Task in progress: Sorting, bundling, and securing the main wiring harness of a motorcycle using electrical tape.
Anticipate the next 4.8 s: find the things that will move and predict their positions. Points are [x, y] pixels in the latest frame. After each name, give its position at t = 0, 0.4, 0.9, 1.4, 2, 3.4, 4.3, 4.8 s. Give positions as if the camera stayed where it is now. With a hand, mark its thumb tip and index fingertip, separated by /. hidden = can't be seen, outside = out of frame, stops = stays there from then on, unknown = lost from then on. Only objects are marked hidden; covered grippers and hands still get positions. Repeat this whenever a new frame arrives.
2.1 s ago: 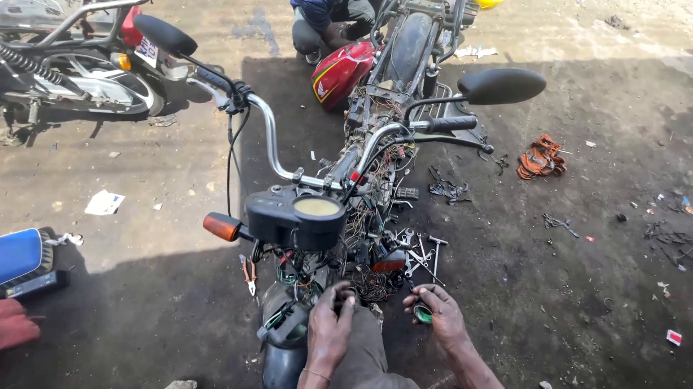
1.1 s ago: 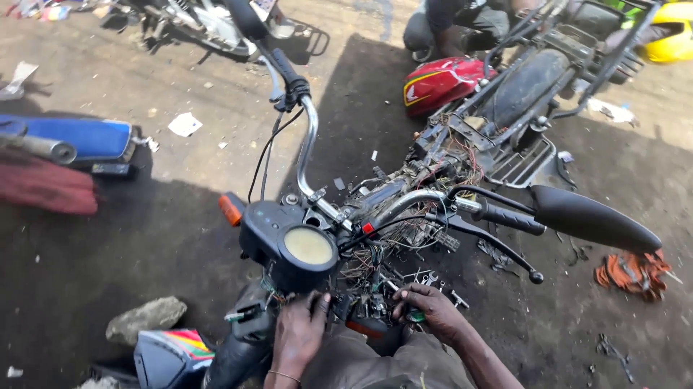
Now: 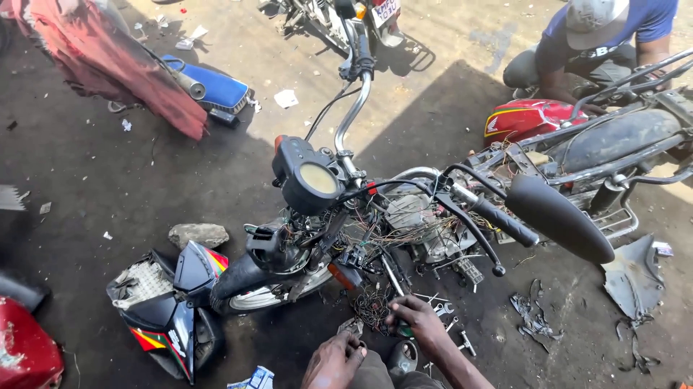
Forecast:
roll of black electrical tape with green core: [404, 328] [373, 282] [370, 275] hidden hidden hidden hidden hidden
left hand: [363, 350]/[357, 351] [353, 335]/[346, 330] [327, 270]/[324, 272] [334, 255]/[345, 231] [337, 260]/[343, 232] [340, 267]/[343, 240] stops
right hand: [393, 305]/[387, 308] [355, 269]/[350, 253] [354, 261]/[356, 248] [344, 261]/[347, 242] [337, 258]/[343, 244] [340, 244]/[338, 238] [339, 260]/[344, 247] [341, 261]/[347, 246]

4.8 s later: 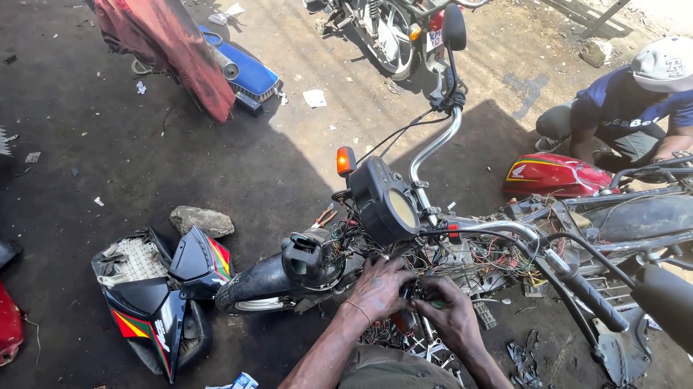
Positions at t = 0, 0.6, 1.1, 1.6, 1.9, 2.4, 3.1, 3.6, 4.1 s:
roll of black electrical tape with green core: hidden hidden hidden hidden [462, 370] [467, 378] [433, 316] [427, 317] [426, 319]
multicolored wiring harness: [446, 266] [446, 266] [446, 266] [446, 266] [446, 266] [446, 266] [446, 266] [446, 266] [436, 312]
left hand: [414, 305]/[417, 278] [414, 307]/[417, 276] [411, 309]/[417, 277] [408, 302]/[401, 255] [363, 294]/[355, 287] [409, 355]/[395, 337] [362, 303]/[376, 287] [402, 292]/[386, 268] [412, 294]/[409, 289]
right hand: [414, 303]/[419, 287] [420, 296]/[419, 286] [419, 293]/[414, 284] [448, 306]/[443, 307] [462, 339]/[457, 341] [459, 347]/[457, 351] [422, 317]/[427, 308] [418, 317]/[420, 310] [420, 321]/[419, 316]

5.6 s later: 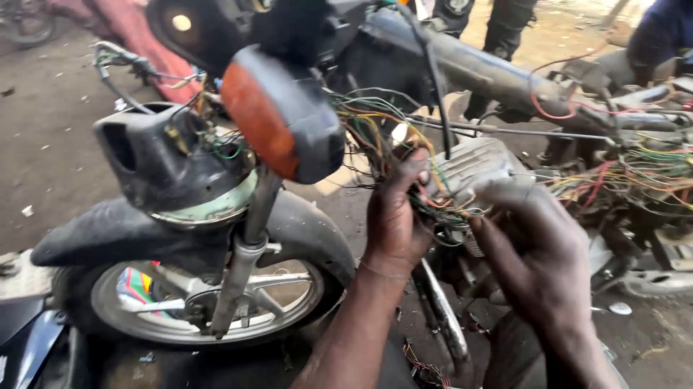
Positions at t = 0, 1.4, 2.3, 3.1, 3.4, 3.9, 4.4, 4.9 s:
roll of black electrical tape with green core: hidden hidden [529, 227] [598, 214] [566, 233] [569, 246] [561, 275] hidden
multicolored wiring harness: [449, 211] [455, 200] [464, 204] [478, 183] [464, 209] [475, 212] [494, 203] [459, 196]
left hand: [424, 155]/[420, 161] [426, 160]/[443, 182] [380, 156]/[391, 185] [445, 225]/[439, 194] [465, 258]/[470, 235] [520, 233]/[494, 176] [491, 158]/[502, 192] [488, 224]/[490, 223]
right hand: [475, 220]/[482, 199] [471, 226]/[488, 185] [560, 188]/[529, 171] [643, 172]/[619, 173] [605, 192]/[563, 182] [604, 211]/[566, 186] [552, 226]/[533, 240] [437, 234]/[439, 151]

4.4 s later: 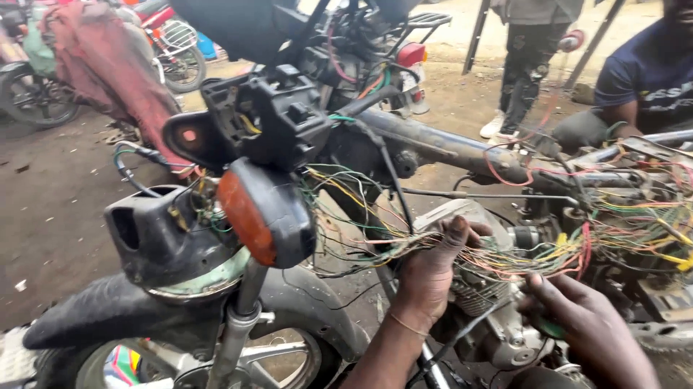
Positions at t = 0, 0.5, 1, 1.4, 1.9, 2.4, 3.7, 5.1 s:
multicolored wiring harness: [476, 257] [444, 253] [445, 240] [421, 244] [406, 278] [396, 271] [413, 288] [416, 250]
left hand: [460, 219]/[476, 248] [475, 278]/[477, 277] [377, 267]/[383, 248] [313, 226]/[334, 201] [326, 207]/[337, 221] [309, 273]/[333, 256] [312, 285]/[318, 269] [411, 269]/[417, 228]
right hand: [533, 277]/[519, 292] [421, 291]/[416, 213] [431, 236]/[447, 248] [412, 256]/[440, 261] [409, 302]/[427, 200] [380, 252]/[371, 217] [362, 327]/[349, 332] [413, 221]/[415, 230]

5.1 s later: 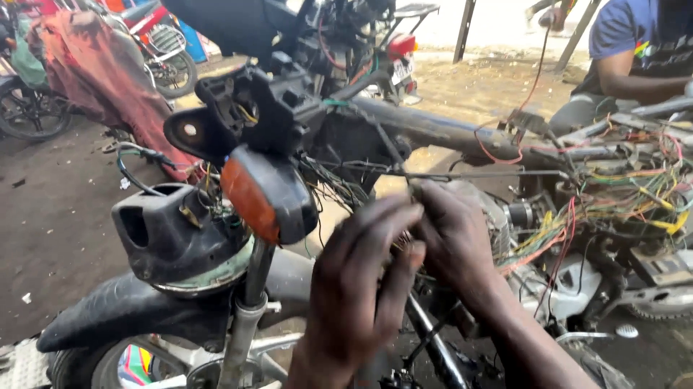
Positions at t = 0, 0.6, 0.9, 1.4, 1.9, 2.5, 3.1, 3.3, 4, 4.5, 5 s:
roll of black electrical tape with green core: hidden hidden hidden [420, 229] [402, 230] [403, 248] [393, 268] [390, 281] [408, 254] [404, 260] [397, 259]
multicolored wiring harness: [417, 232] [414, 252] [416, 259] [417, 256] [401, 256] [401, 268] [392, 262] [394, 264] [399, 262] [397, 266] [394, 253]
left hand: [414, 246]/[417, 208] [391, 220]/[399, 203] [396, 230]/[391, 214] [387, 227]/[395, 226] [386, 236]/[379, 236] [389, 258]/[387, 251] [371, 268]/[370, 266] [363, 274]/[363, 274] [294, 282]/[293, 272] [311, 283]/[309, 278] [362, 263]/[366, 244]
right hand: [412, 206]/[415, 215] [397, 233]/[410, 249] [402, 213]/[401, 226] [440, 179]/[403, 208] [414, 217]/[411, 233] [422, 226]/[411, 242] [415, 269]/[419, 285] [409, 300]/[418, 299] [426, 258]/[425, 271] [421, 265]/[422, 275] [418, 258]/[405, 260]

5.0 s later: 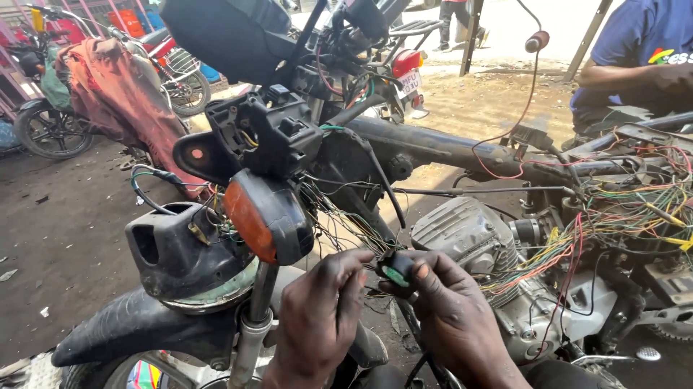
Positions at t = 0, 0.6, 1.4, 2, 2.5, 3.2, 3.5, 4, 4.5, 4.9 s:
roll of black electrical tape with green core: [397, 270] [388, 237] [386, 264] [384, 246] [379, 272] [378, 258] [389, 285] [392, 245] [382, 282] [388, 240]
multicolored wiring harness: [395, 265] [388, 271] [384, 267] [394, 275] [389, 273] [394, 278] [396, 272] [385, 260] [375, 267] [385, 272]
left hand: [361, 275]/[365, 256] [371, 249]/[364, 232] [360, 255]/[370, 248] [360, 264]/[365, 263] [355, 253]/[360, 251] [360, 265]/[359, 269] [366, 264]/[369, 262] [374, 266]/[370, 266] [364, 258]/[364, 258] [375, 272]/[372, 273]
right hand: [419, 269]/[406, 272] [391, 252]/[397, 260] [391, 297]/[404, 272] [382, 226]/[395, 223] [396, 272]/[384, 267] [377, 237]/[384, 242] [374, 324]/[371, 265] [382, 267]/[381, 222] [363, 328]/[361, 260] [376, 260]/[391, 206]

